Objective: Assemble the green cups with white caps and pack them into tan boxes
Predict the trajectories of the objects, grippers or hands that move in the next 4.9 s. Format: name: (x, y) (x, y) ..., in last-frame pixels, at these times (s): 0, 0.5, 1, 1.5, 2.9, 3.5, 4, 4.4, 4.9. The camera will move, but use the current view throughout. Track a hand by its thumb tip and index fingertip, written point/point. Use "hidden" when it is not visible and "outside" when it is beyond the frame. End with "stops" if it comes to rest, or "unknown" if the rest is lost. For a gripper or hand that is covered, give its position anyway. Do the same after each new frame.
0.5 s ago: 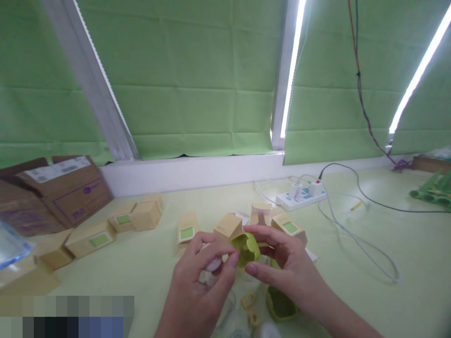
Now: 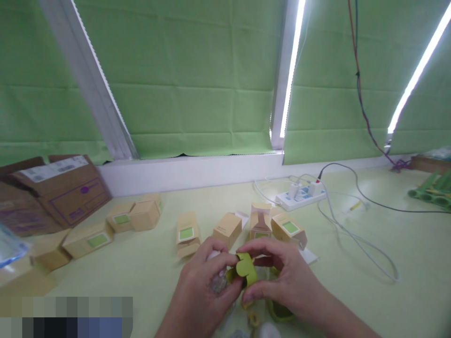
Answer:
green cup with scalloped rim: (243, 269) (245, 275) (245, 277) (247, 268) (242, 252) (228, 260) (227, 256) (227, 252) (227, 252)
pinkish white cap: (216, 263) (216, 264) (218, 266) (212, 263) (212, 276) stops
left hand: (233, 275)/(244, 273) (231, 275)/(241, 277) (232, 282)/(243, 282) (232, 267)/(241, 268) (200, 246)/(210, 238) (203, 247)/(207, 255) (185, 246)/(194, 245) (217, 275)/(226, 294) (208, 225)/(213, 229)
right hand: (239, 308)/(238, 257) (241, 313)/(240, 260) (240, 319)/(239, 265) (242, 292)/(246, 258) (242, 270)/(242, 243) (227, 274)/(228, 249) (224, 265)/(230, 255) (230, 279)/(224, 287) (242, 268)/(243, 281)

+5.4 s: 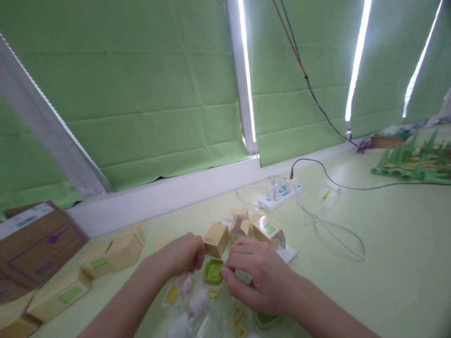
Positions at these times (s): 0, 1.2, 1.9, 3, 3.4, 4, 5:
green cup with scalloped rim: (214, 271) (214, 271) (212, 259) (211, 261) (214, 259) (218, 258) (225, 259)
small yellow loop: hidden (223, 254) (223, 252) (214, 264) (218, 258) hidden hidden
left hand: (210, 254)/(211, 244) (222, 254)/(222, 256) (219, 263)/(225, 249) (212, 262)/(201, 238) (222, 270)/(213, 241) (223, 273)/(216, 244) (227, 275)/(216, 250)
right hand: (226, 272)/(234, 289) (226, 257)/(226, 256) (229, 256)/(222, 252) (218, 271)/(213, 274) (221, 263)/(216, 263) (221, 265)/(217, 263) (225, 266)/(225, 280)

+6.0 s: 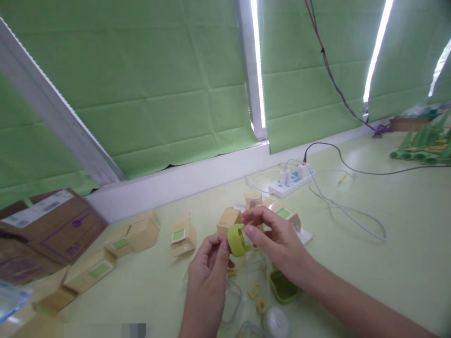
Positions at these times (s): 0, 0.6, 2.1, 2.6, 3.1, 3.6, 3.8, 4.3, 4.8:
green cup with scalloped rim: (237, 239) (245, 249) (243, 238) (237, 235) (237, 236) (238, 233) (235, 234) (236, 247) (219, 275)
pinkish white cap: hidden hidden hidden (217, 269) (217, 269) (218, 255) (205, 239) (207, 240) (218, 249)
small yellow loop: hidden (231, 246) (243, 237) (238, 235) (238, 234) (238, 233) (236, 239) (229, 256) (220, 275)
left hand: (232, 239)/(233, 242) (232, 243)/(234, 253) (227, 263)/(230, 272) (226, 253)/(219, 224) (214, 259)/(221, 253) (219, 254)/(227, 240) (208, 234)/(205, 222) (203, 231)/(205, 228) (217, 244)/(218, 240)
right hand: (246, 232)/(241, 219) (233, 275)/(228, 239) (242, 254)/(233, 225) (242, 252)/(230, 221) (241, 245)/(232, 228) (244, 247)/(234, 221) (242, 250)/(234, 219) (245, 262)/(232, 228) (231, 289)/(218, 254)

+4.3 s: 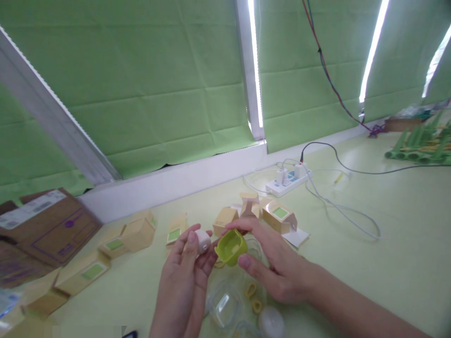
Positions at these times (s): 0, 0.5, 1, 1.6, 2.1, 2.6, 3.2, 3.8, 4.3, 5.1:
green cup with scalloped rim: (231, 248) (214, 276) (221, 298) (206, 275) (212, 249) (219, 249) (225, 239) (224, 237) (224, 237) (219, 242)
pinkish white cap: (202, 240) (213, 249) (223, 260) (233, 261) (237, 235) (233, 246) (237, 228) (235, 229) (235, 231) (233, 243)
small yellow loop: (224, 256) (215, 276) (217, 295) (205, 278) hidden hidden (219, 253) (212, 248) (214, 249) hidden
left hand: (199, 232)/(200, 228) (212, 244)/(214, 240) (223, 245)/(220, 230) (200, 241)/(212, 246) (215, 241)/(207, 223) (241, 255)/(224, 234) (236, 249)/(221, 228) (228, 245)/(218, 219) (233, 245)/(222, 222) (227, 240)/(220, 231)
right hand: (241, 263)/(228, 229) (226, 290)/(213, 255) (231, 279)/(212, 250) (230, 282)/(222, 253) (236, 247)/(230, 228) (233, 263)/(223, 234) (238, 231)/(229, 224) (236, 230)/(229, 226) (234, 234)/(228, 226) (230, 254)/(225, 233)

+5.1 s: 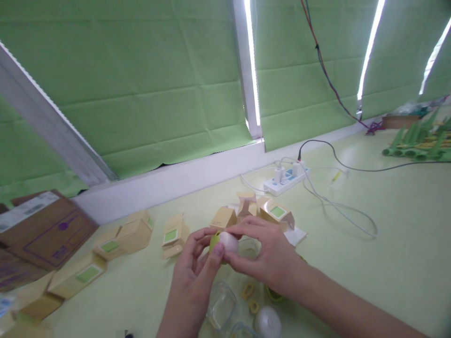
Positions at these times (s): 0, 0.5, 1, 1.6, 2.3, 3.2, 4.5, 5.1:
green cup with scalloped rim: (215, 243) (217, 241) (221, 245) (220, 241) (204, 243) (217, 243) (227, 239) (249, 246)
pinkish white cap: (228, 244) (229, 246) (231, 248) (231, 242) (211, 233) (227, 251) (234, 246) hidden
small yellow loop: hidden hidden hidden hidden hidden (204, 241) (212, 236) (235, 247)
clear cup with yellow badge: (248, 248) (248, 248) (248, 248) (248, 248) (248, 248) (242, 255) (246, 256) (259, 253)
left hand: (222, 241)/(216, 232) (217, 243)/(223, 230) (217, 244)/(223, 228) (217, 241)/(222, 230) (208, 239)/(209, 229) (219, 247)/(215, 230) (219, 242)/(216, 249) (244, 255)/(241, 247)
right hand: (226, 255)/(221, 234) (225, 258)/(222, 236) (230, 256)/(229, 252) (225, 253)/(225, 236) (239, 274)/(235, 245) (235, 238)/(227, 234) (237, 226)/(231, 230) (245, 221)/(234, 224)

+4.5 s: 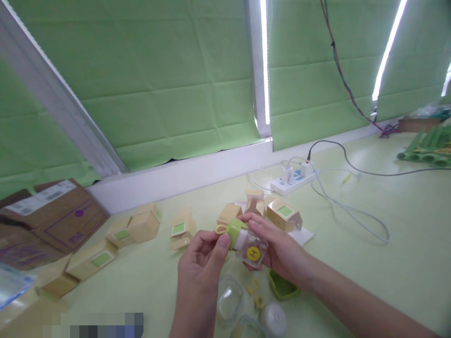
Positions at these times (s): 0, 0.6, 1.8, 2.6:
green cup with scalloped rim: (236, 233) (257, 241) (216, 232) (221, 233)
small yellow loop: (221, 229) (244, 241) (205, 228) (214, 230)
clear cup with yellow badge: (254, 251) (267, 248) (221, 243) (230, 244)
left hand: (229, 235)/(224, 242) (253, 249)/(249, 241) (215, 229)/(216, 229) (224, 233)/(226, 232)
right hand: (247, 220)/(239, 224) (254, 216)/(242, 219) (262, 213)/(257, 206) (275, 212)/(275, 200)

